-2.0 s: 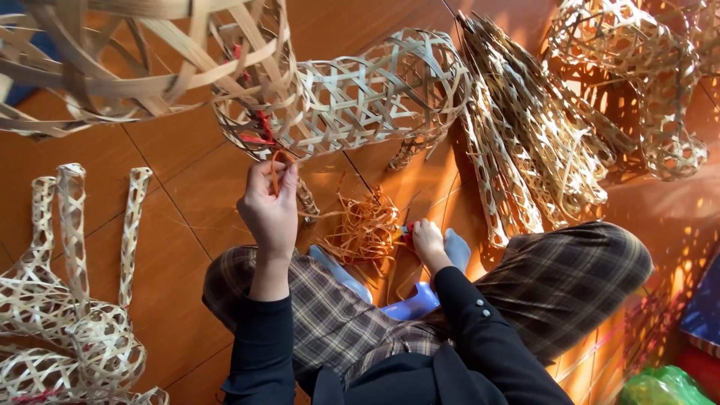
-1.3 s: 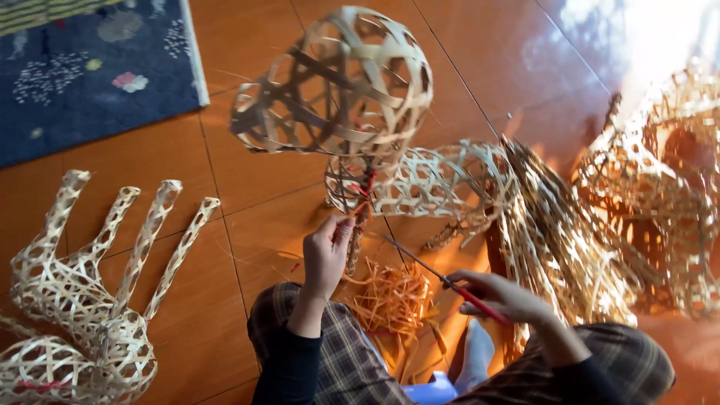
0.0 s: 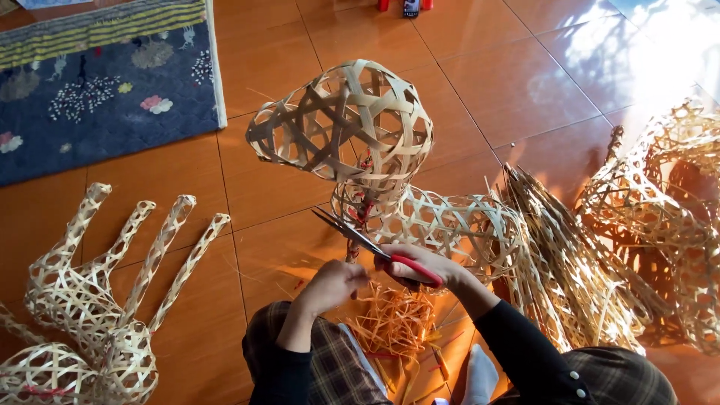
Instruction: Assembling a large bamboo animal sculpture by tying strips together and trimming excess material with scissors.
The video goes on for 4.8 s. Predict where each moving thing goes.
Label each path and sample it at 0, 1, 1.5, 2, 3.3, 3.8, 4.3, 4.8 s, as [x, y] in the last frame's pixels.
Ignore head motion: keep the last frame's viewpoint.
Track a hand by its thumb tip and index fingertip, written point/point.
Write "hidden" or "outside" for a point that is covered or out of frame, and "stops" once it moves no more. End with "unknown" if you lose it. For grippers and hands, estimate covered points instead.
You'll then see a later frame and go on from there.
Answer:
woven bamboo horse with red ties: [377, 186] [423, 176] [442, 190] [432, 183] [436, 188] [436, 183] [336, 179] [341, 184]
red-handled scissors: [385, 255] [406, 353] stops
left hand: [367, 279]/[357, 300] [385, 266]/[389, 267] [395, 249]/[385, 223] [381, 243]/[378, 231] [383, 250]/[376, 230] [386, 245]/[380, 230] [383, 229]/[372, 225] [383, 238]/[376, 230]
right hand: [388, 265]/[385, 273] [371, 253]/[382, 248] [455, 253]/[452, 243] [461, 249]/[445, 226] [504, 201]/[507, 179] [437, 256]/[446, 233] [423, 284]/[421, 263] [378, 334]/[383, 321]

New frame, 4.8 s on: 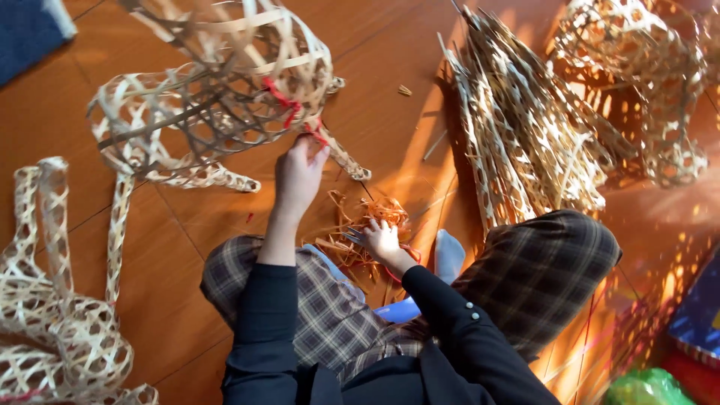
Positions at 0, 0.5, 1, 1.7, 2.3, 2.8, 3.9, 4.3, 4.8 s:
woven bamboo horse with red ties: [236, 96] [260, 62] [260, 62] [245, 61] [238, 65] [234, 59] [245, 74] [239, 61] [216, 63]
thin bamboo tying strip: hidden hidden hidden [441, 144] [366, 159] [358, 160] [354, 153] hidden hidden
left hand: [329, 150]/[321, 142] [323, 158]/[307, 151] [328, 166]/[310, 162] [325, 130]/[325, 115] [331, 138]/[335, 123] [342, 140]/[331, 130] [350, 152]/[343, 150] [308, 137]/[301, 133] [320, 126]/[305, 113]
right hand: [357, 243]/[359, 229] [425, 203]/[426, 204] [425, 212]/[432, 216] [442, 162]/[436, 153] [380, 173]/[368, 166] [370, 172]/[358, 167] [358, 160]/[356, 158] [354, 157]/[352, 155] [357, 163]/[356, 159]

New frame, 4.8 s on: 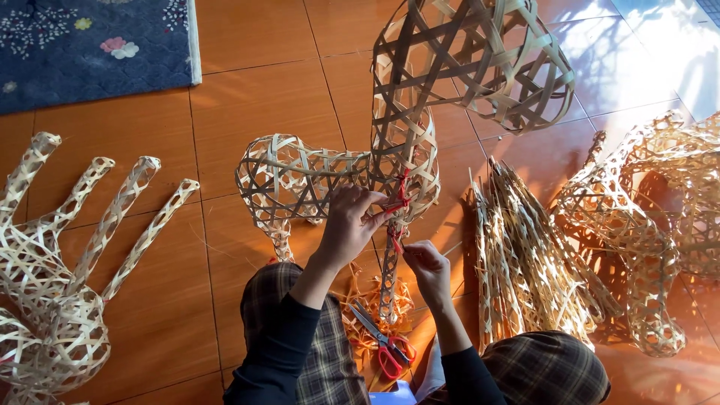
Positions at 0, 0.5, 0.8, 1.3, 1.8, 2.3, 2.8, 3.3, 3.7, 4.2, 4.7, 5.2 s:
woven bamboo horse with red ties: [382, 158] [384, 159] [384, 161] [383, 162] [388, 161] [389, 166] [391, 166] [392, 167] [391, 167] [382, 166] [364, 177] [359, 156]
left hand: [391, 214]/[385, 201] [390, 212]/[387, 202] [390, 214]/[389, 204] [390, 211]/[389, 205] [392, 213]/[387, 197] [396, 216]/[375, 172] [393, 217]/[382, 180] [390, 210]/[382, 188] [388, 207]/[384, 193] [392, 213]/[380, 198] [390, 202]/[378, 185] [383, 195]/[372, 171]
right hand: [400, 253]/[401, 250] [402, 253]/[402, 248] [404, 252]/[403, 248] [403, 254]/[403, 250] [401, 255]/[402, 249] [405, 254]/[406, 248] [407, 256]/[406, 250] [405, 256]/[407, 253] [404, 257]/[410, 255] [386, 247]/[399, 233] [415, 255]/[422, 238] [423, 315]/[426, 323]

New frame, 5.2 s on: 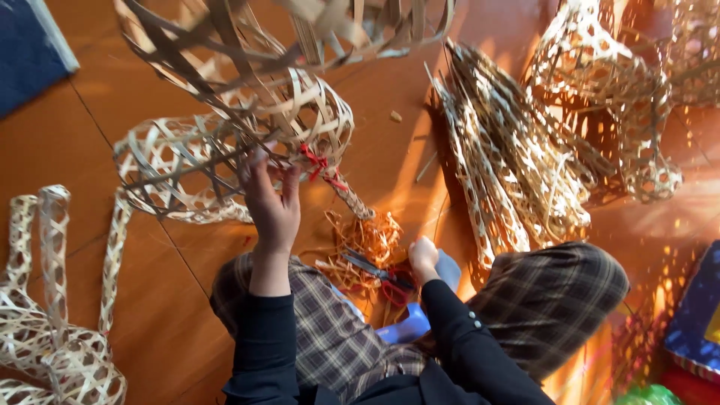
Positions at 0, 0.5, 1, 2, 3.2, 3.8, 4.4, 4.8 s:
woven bamboo horse with red ties: [259, 124] [244, 110] [270, 135] [285, 141] [297, 157] [298, 160] [300, 168] [298, 166]
thin bamboo tying strip: hidden [419, 177] [360, 176] [351, 192] [355, 211] [355, 211] stops
left hand: [299, 166]/[275, 141] [276, 138]/[247, 111] [291, 154]/[265, 126] [319, 175]/[279, 150] [340, 175]/[306, 183] [331, 176]/[312, 196] [344, 184]/[306, 199] [339, 175]/[309, 201]
right hand: [414, 241]/[419, 246] [403, 194]/[400, 180] [375, 192]/[364, 182] [354, 198]/[357, 196] [361, 217]/[359, 213] [360, 218]/[359, 214] stops

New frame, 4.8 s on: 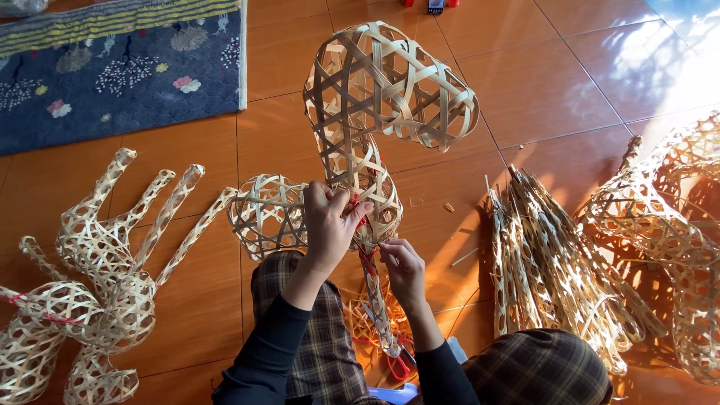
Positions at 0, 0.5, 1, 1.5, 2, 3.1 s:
woven bamboo horse with red ties: [349, 186] [352, 184] [353, 182] [352, 181] [351, 183] [372, 167]
left hand: [373, 201]/[346, 212] [374, 205]/[348, 214] [373, 204]/[348, 215] [371, 201]/[346, 214] [372, 204]/[348, 215] [376, 198]/[360, 197]
right hand: [381, 248]/[376, 246] [384, 246]/[376, 248] [382, 242]/[378, 239] [385, 247]/[384, 245] [385, 246]/[384, 246] [416, 228]/[432, 190]

